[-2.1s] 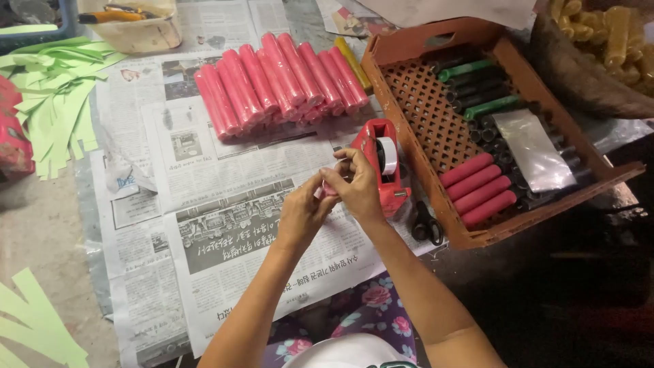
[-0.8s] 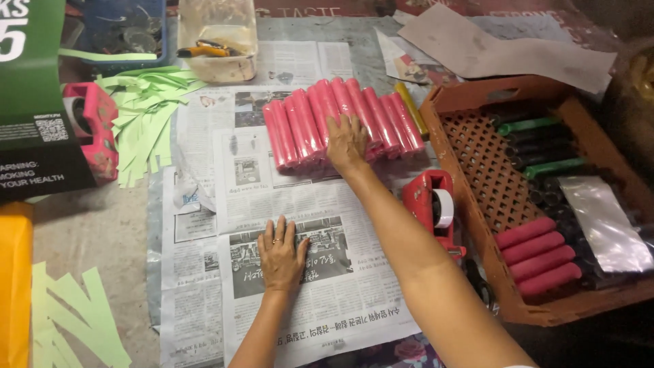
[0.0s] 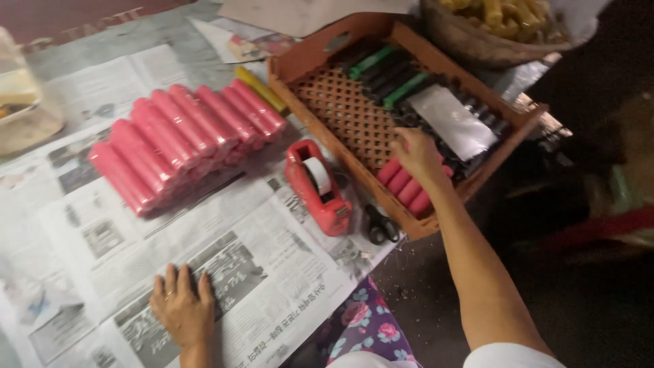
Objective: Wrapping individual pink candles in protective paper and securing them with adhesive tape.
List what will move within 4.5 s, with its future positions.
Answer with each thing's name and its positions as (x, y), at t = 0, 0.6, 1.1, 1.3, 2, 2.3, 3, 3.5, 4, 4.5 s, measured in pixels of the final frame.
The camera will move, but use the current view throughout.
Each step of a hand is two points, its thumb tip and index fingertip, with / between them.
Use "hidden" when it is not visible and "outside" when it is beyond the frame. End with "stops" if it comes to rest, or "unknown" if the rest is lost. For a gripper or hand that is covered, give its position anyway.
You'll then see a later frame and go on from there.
pink candle: (389, 169) (394, 155) (385, 143) (385, 143) (385, 143) (385, 143) (385, 143) (385, 143) (370, 137) (314, 130)
clear plastic wrapping sheet: (453, 122) (453, 122) (453, 122) (453, 122) (449, 118) (449, 117) (214, 275) (221, 277) (229, 287) (227, 281)
left hand: (204, 274)/(184, 266) (203, 274)/(185, 265) (202, 278)/(183, 266) (199, 276)/(183, 268) (197, 279)/(178, 268) (197, 280)/(177, 269) (230, 300)/(205, 260) (210, 286)/(216, 276) (235, 307)/(238, 286) (236, 299)/(236, 283)
right hand: (393, 142)/(393, 129) (390, 170)/(385, 154) (409, 138)/(398, 136) (445, 143)/(455, 132) (462, 143)/(454, 139) (459, 126)/(457, 135) (224, 280)/(230, 287) (345, 148)/(337, 141) (363, 136)/(391, 121) (325, 141)/(315, 124)

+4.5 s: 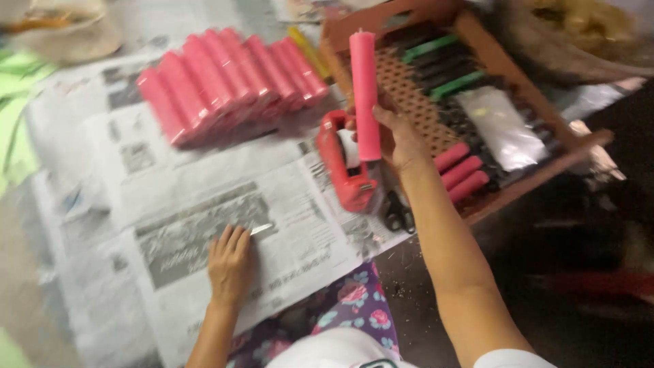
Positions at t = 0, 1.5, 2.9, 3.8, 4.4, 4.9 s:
pink candle: (365, 96) (229, 217) (230, 221) (231, 222) (250, 214) (248, 214)
clear plastic wrapping sheet: (241, 227) (229, 228) (230, 229) (231, 231) (251, 218) (251, 214)
left hand: (245, 246)/(249, 231) (237, 238)/(242, 241) (159, 264)/(165, 267) (232, 242)/(183, 225) (243, 233)/(233, 218) (241, 225)/(241, 232)
right hand: (372, 109)/(366, 92) (249, 222)/(228, 206) (247, 224)/(234, 211) (248, 224)/(236, 212) stops

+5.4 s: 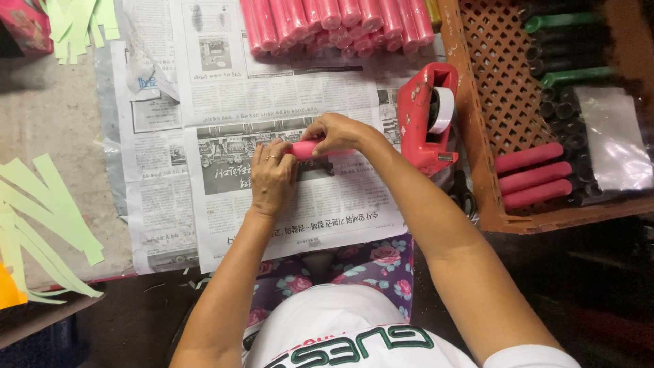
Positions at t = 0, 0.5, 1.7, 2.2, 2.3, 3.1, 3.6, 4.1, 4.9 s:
pink candle: (311, 149) (313, 147) (319, 146) (316, 144) (315, 144) (305, 146) (307, 158) (305, 163) (325, 155)
clear plastic wrapping sheet: (311, 150) (313, 147) (319, 146) (317, 144) (315, 144) (305, 146) (307, 158) (305, 163) (325, 155)
left hand: (297, 159)/(293, 163) (297, 158)/(293, 153) (304, 157)/(304, 143) (302, 150)/(303, 140) (300, 149)/(302, 141) (298, 150)/(303, 142) (298, 159)/(301, 151) (308, 146)/(305, 145) (315, 166)/(317, 142)
right hand: (313, 160)/(302, 144) (330, 153)/(326, 136) (453, 170)/(452, 169) (335, 165)/(333, 156) (320, 158)/(320, 147) (309, 160)/(307, 140) (320, 166)/(314, 152) (320, 168)/(316, 158) (328, 165)/(329, 147)

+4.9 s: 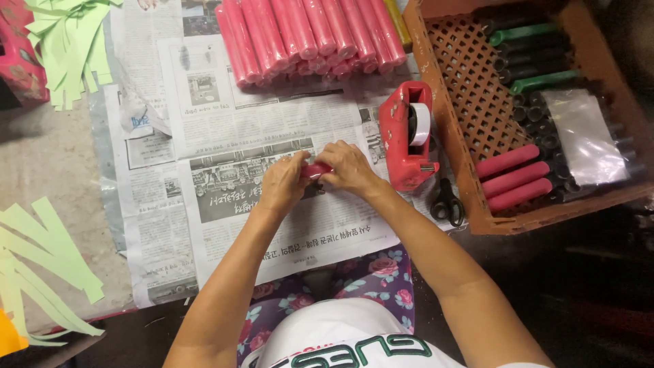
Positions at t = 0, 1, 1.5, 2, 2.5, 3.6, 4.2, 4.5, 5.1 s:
pink candle: (315, 171) (316, 165) (316, 164) (313, 165) (312, 161) (319, 150) (329, 154) (324, 147) (316, 144)
clear plastic wrapping sheet: (315, 171) (316, 165) (316, 164) (313, 165) (312, 161) (319, 150) (329, 154) (324, 147) (316, 144)
left hand: (306, 183)/(307, 160) (303, 178)/(306, 166) (300, 176)/(304, 166) (298, 182)/(305, 173) (291, 184)/(302, 162) (332, 155)/(317, 126) (340, 159)/(330, 134) (337, 148)/(324, 124) (321, 141)/(317, 113)
right hand: (318, 181)/(318, 164) (426, 159)/(427, 158) (397, 199)/(395, 200) (311, 164)/(318, 170) (312, 172)/(319, 170) (316, 163)/(316, 146) (427, 149)/(425, 151) (431, 185)/(430, 187) (352, 135)/(340, 136)

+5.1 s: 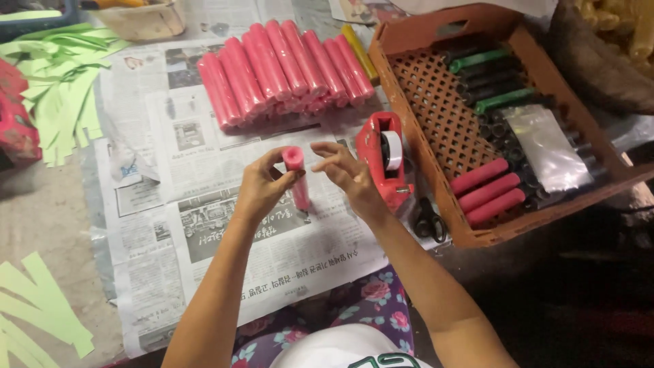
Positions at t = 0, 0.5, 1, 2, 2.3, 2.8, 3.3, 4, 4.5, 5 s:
pink candle: (297, 178) (294, 176) (308, 175) (307, 180) (305, 181) (306, 177) (304, 175) (322, 175) (311, 181) (318, 164)
clear plastic wrapping sheet: (297, 178) (294, 176) (308, 175) (307, 180) (305, 181) (306, 177) (304, 175) (322, 175) (311, 181) (318, 164)
left hand: (302, 174)/(295, 150) (307, 175)/(292, 141) (317, 182)/(308, 155) (316, 182)/(304, 165) (317, 181)/(299, 165) (316, 169)/(293, 160) (323, 180)/(300, 149) (333, 186)/(323, 163) (320, 195)/(316, 167) (288, 229)/(286, 197)
right hand: (325, 168)/(315, 170) (306, 145)/(292, 152) (301, 164)/(307, 150) (407, 176)/(405, 176) (408, 180)/(408, 183) (366, 209)/(367, 214) (314, 154)/(301, 158) (314, 159)/(322, 147) (343, 172)/(339, 174) (309, 177)/(318, 156)

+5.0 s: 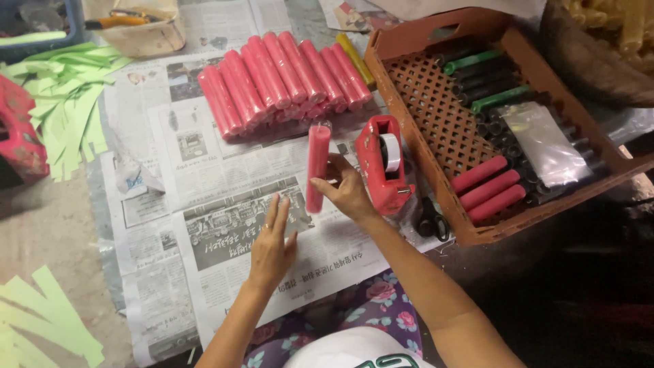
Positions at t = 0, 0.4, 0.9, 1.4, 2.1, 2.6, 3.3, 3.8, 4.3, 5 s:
pink candle: (318, 168) (303, 172) (306, 178) (312, 177) (315, 170) (313, 171) (311, 181) (310, 185) (308, 197) (315, 200)
clear plastic wrapping sheet: (318, 168) (303, 172) (306, 178) (312, 177) (315, 170) (313, 171) (311, 181) (310, 185) (308, 197) (315, 200)
left hand: (291, 233)/(288, 201) (314, 180)/(292, 155) (321, 174)/(302, 158) (326, 174)/(312, 155) (329, 167)/(313, 156) (326, 171)/(314, 157) (314, 187)/(307, 156) (310, 177)/(304, 179) (288, 218)/(278, 193) (292, 224)/(287, 214)
right hand: (310, 181)/(318, 160) (304, 194)/(307, 173) (310, 188)/(311, 164) (326, 161)/(316, 151) (324, 168)/(317, 173) (317, 161)/(318, 162) (307, 204)/(317, 162) (302, 199)/(304, 182) (313, 201)/(301, 194) (410, 184)/(411, 179)

